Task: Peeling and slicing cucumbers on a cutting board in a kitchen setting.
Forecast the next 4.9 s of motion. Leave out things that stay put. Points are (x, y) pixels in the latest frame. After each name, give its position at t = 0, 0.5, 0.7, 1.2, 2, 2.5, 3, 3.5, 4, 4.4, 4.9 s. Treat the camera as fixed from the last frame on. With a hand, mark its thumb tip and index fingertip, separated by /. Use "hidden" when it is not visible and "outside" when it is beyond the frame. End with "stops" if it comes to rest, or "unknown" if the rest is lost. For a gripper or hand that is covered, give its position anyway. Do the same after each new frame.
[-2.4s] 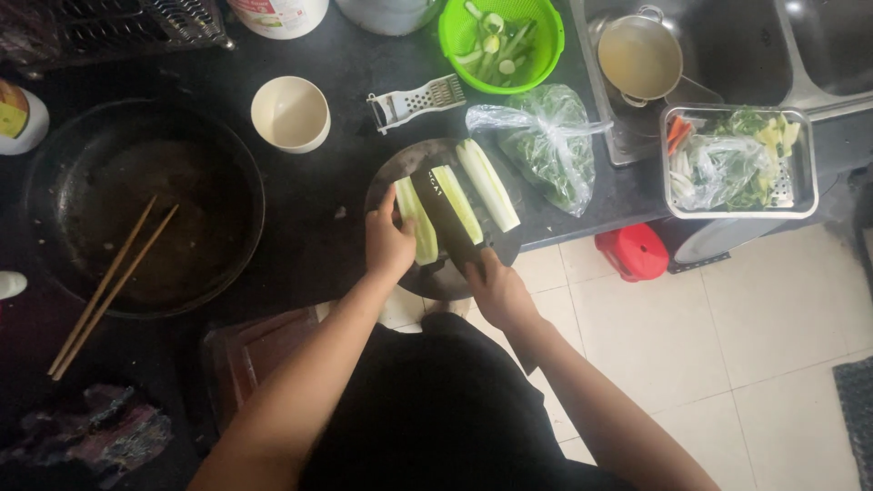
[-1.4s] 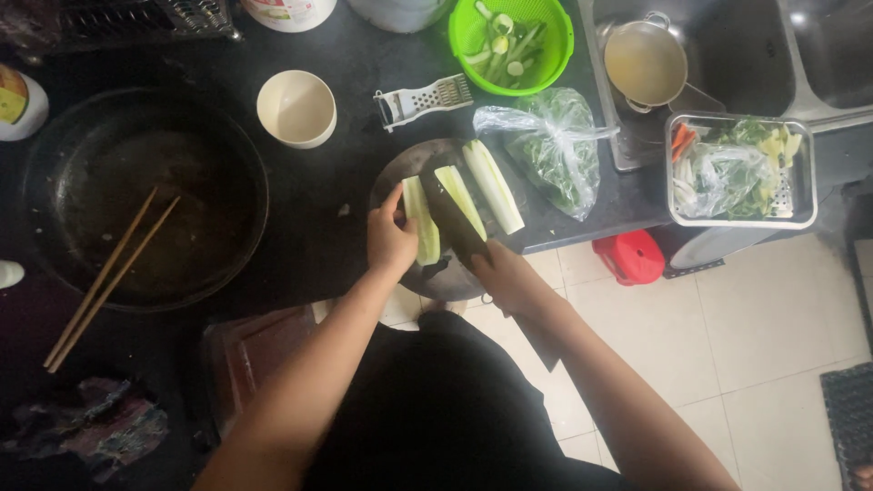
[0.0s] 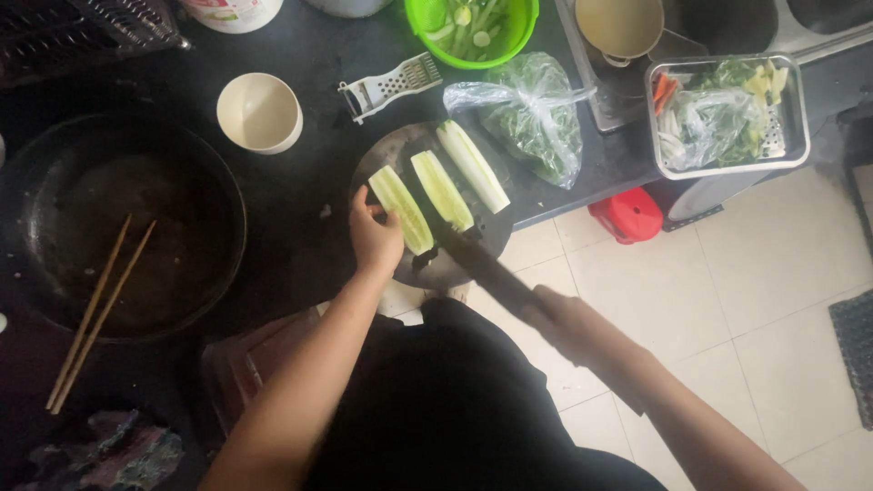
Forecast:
large dark kitchen knife: (488, 276) (492, 254) (481, 231) (445, 213) (431, 195) (437, 215) (442, 240) (447, 259) (442, 262) (451, 271) (448, 269)
peeled cucumber half: (402, 210) (415, 222) (407, 207) (391, 208) (393, 206) (394, 207) (394, 206) (392, 205) (386, 203) (389, 202) (384, 196)
left hand: (395, 215)/(367, 188) (401, 207)/(422, 199) (395, 226)/(389, 211) (391, 219)/(380, 197) (394, 218)/(378, 192) (394, 217)/(380, 194) (394, 219)/(379, 194) (391, 217)/(377, 192) (388, 216)/(373, 194) (387, 214)/(375, 193) (380, 244)/(390, 194)
right hand: (526, 314)/(535, 318) (525, 295)/(529, 306) (515, 287)/(519, 299) (478, 256)/(484, 247) (469, 220)/(453, 180) (474, 241)/(458, 198) (473, 268)/(461, 226) (480, 292)/(464, 250) (474, 297)/(466, 253) (482, 299)/(464, 259) (482, 299)/(466, 260)

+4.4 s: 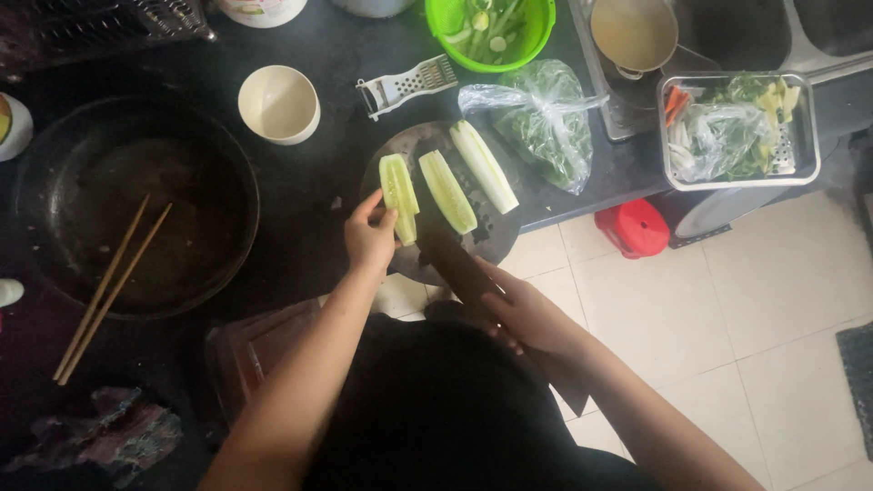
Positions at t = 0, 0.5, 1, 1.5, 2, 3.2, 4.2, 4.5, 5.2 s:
large dark kitchen knife: (457, 269) (454, 266) (458, 263) (455, 263) (451, 263) (446, 266) (479, 253) (464, 252) (465, 262)
left hand: (396, 211)/(385, 189) (388, 238)/(401, 190) (389, 244)/(404, 198) (389, 221)/(396, 208) (387, 212)/(386, 214) (402, 184)/(393, 175) (421, 189)/(420, 151) (401, 228)/(393, 157) (401, 219)/(396, 160)
right hand: (486, 298)/(470, 258) (487, 298)/(472, 259) (490, 296)/(480, 255) (492, 294)/(478, 254) (491, 298)/(472, 254) (490, 288)/(469, 261) (517, 289)/(504, 254) (503, 288)/(490, 247) (515, 293)/(492, 258)

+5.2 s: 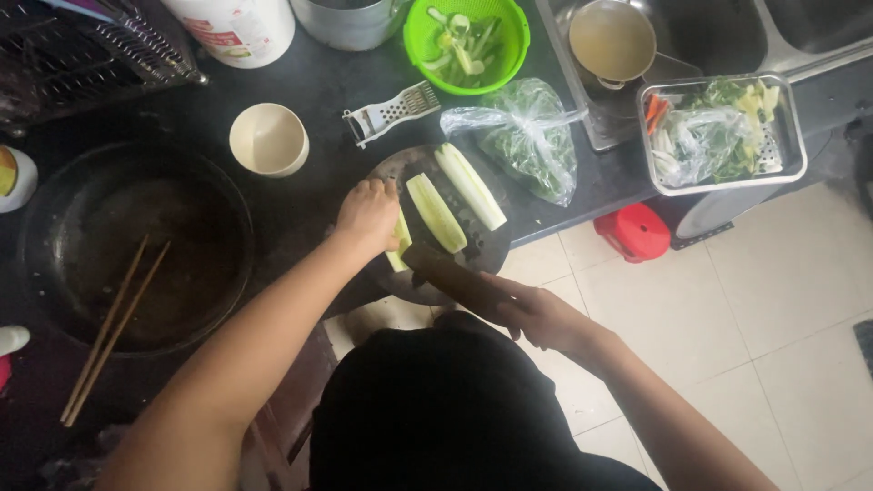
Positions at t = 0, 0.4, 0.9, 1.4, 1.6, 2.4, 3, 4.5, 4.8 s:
large dark kitchen knife: (456, 281) (456, 281) (463, 276) (452, 268) (446, 264) (421, 244) (413, 240) (405, 235) (400, 227)
left hand: (393, 243)/(384, 186) (394, 241)/(388, 177) (403, 248)/(367, 184) (391, 245)/(352, 200) (388, 247)/(353, 198) (388, 248)/(352, 199) stops
right hand: (506, 308)/(482, 274) (503, 305)/(481, 274) (503, 303)/(483, 266) (495, 301)/(477, 261) (485, 294)/(474, 259) (451, 278)/(444, 241) (447, 276)/(439, 242) (439, 274)/(432, 234) (433, 266)/(428, 226)

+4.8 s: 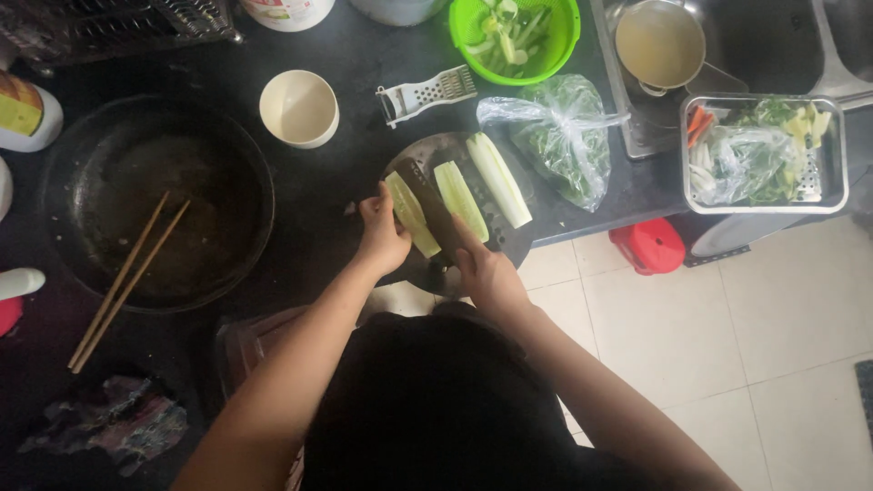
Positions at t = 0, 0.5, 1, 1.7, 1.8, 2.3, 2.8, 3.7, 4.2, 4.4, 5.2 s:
large dark kitchen knife: (432, 211) (439, 225) (442, 230) (441, 230) (441, 229) (438, 233) (451, 237) (468, 228) (503, 220) stops
cucumber core strip: hidden hidden hidden hidden hidden (394, 181) (383, 150) (531, 44) stops
left hand: (405, 229)/(378, 181) (407, 228)/(378, 178) (418, 228)/(375, 174) (417, 230)/(392, 165) (419, 228)/(393, 164) (385, 194)/(380, 183) (383, 148)/(377, 141) (390, 180)/(387, 162) (406, 212)/(382, 186) (401, 203)/(383, 175) (457, 210)/(435, 169)
right hand: (462, 255)/(461, 214) (466, 264)/(463, 221) (473, 275)/(468, 231) (473, 275)/(469, 231) (473, 276)/(469, 232) (473, 277)/(472, 233) (489, 283)/(487, 242) (499, 288)/(499, 244) (521, 281)/(535, 240) (526, 286)/(539, 244) (523, 284)/(535, 237)

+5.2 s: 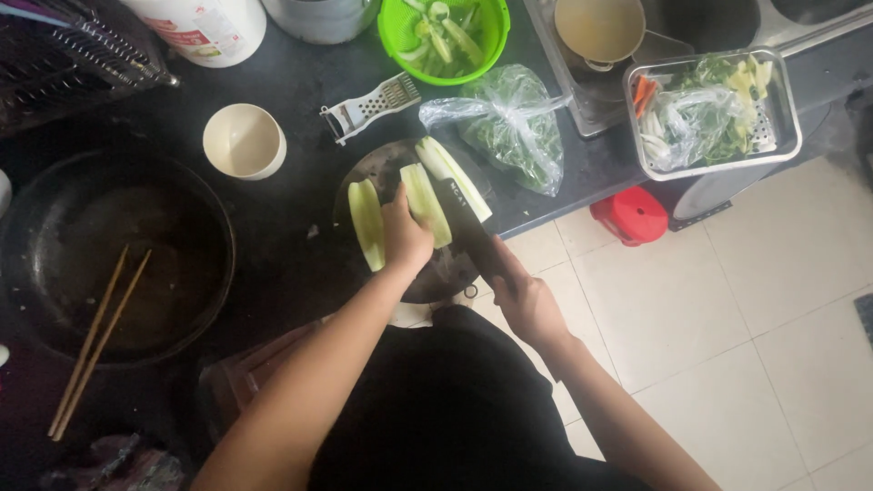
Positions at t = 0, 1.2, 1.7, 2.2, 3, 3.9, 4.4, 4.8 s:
large dark kitchen knife: (468, 229) (450, 215) (460, 222) (465, 234) (481, 287) (504, 244) (458, 219) (450, 204)
peeled cucumber half: (426, 206) (427, 211) (438, 218) (437, 218) (439, 220) (455, 235) (417, 207) (415, 207)
left hand: (427, 219)/(398, 183) (424, 228)/(404, 187) (448, 260)/(419, 204) (446, 261)/(418, 205) (445, 265)/(422, 209) (438, 234)/(462, 217) (426, 216)/(398, 197) (416, 232)/(404, 180)
right hand: (497, 283)/(501, 235) (478, 260)/(474, 216) (489, 272)/(486, 225) (494, 284)/(492, 237) (515, 337)/(508, 292) (530, 312)/(537, 262) (491, 278)/(494, 228) (481, 255)/(481, 209)

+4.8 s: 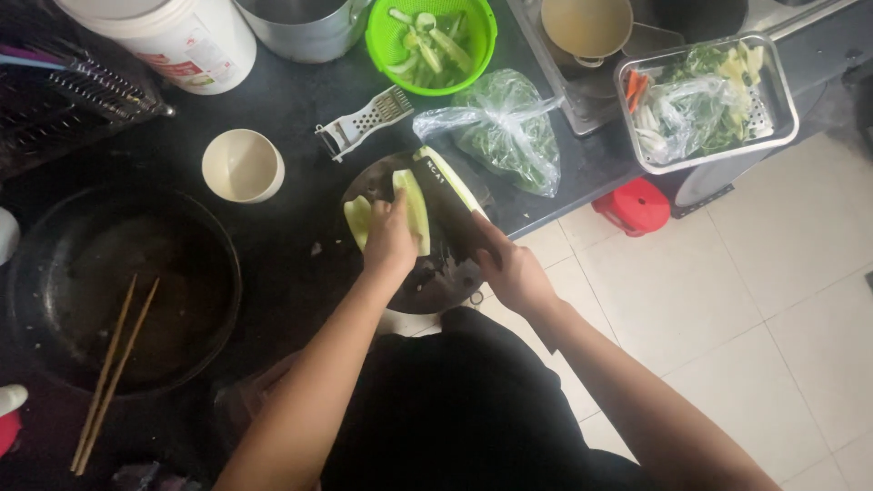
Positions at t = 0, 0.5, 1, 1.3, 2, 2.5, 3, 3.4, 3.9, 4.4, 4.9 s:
large dark kitchen knife: (447, 207) (442, 199) (439, 198) (449, 223) (463, 268) (471, 277) (475, 277) (475, 269) (475, 258) (487, 247) (505, 257)
long cucumber core strip: hidden hidden hidden hidden hidden hidden hidden hidden (407, 205) (412, 247) (407, 50)
left hand: (416, 237)/(401, 186) (417, 241)/(396, 186) (415, 234)/(398, 188) (413, 235)/(396, 186) (420, 239)/(397, 186) (428, 236)/(395, 184) (431, 240)/(396, 152) (424, 238)/(392, 167) (415, 211)/(407, 198) (405, 234)/(396, 223) (385, 35)/(374, 37)
right hand: (482, 256)/(479, 211) (475, 242)/(468, 196) (474, 240)/(463, 198) (483, 261)/(472, 220) (507, 314)/(491, 269) (515, 322)/(497, 276) (515, 321)/(504, 276) (512, 317)/(504, 270) (513, 309)/(509, 262) (517, 301)/(519, 255) (528, 312)/(534, 266)

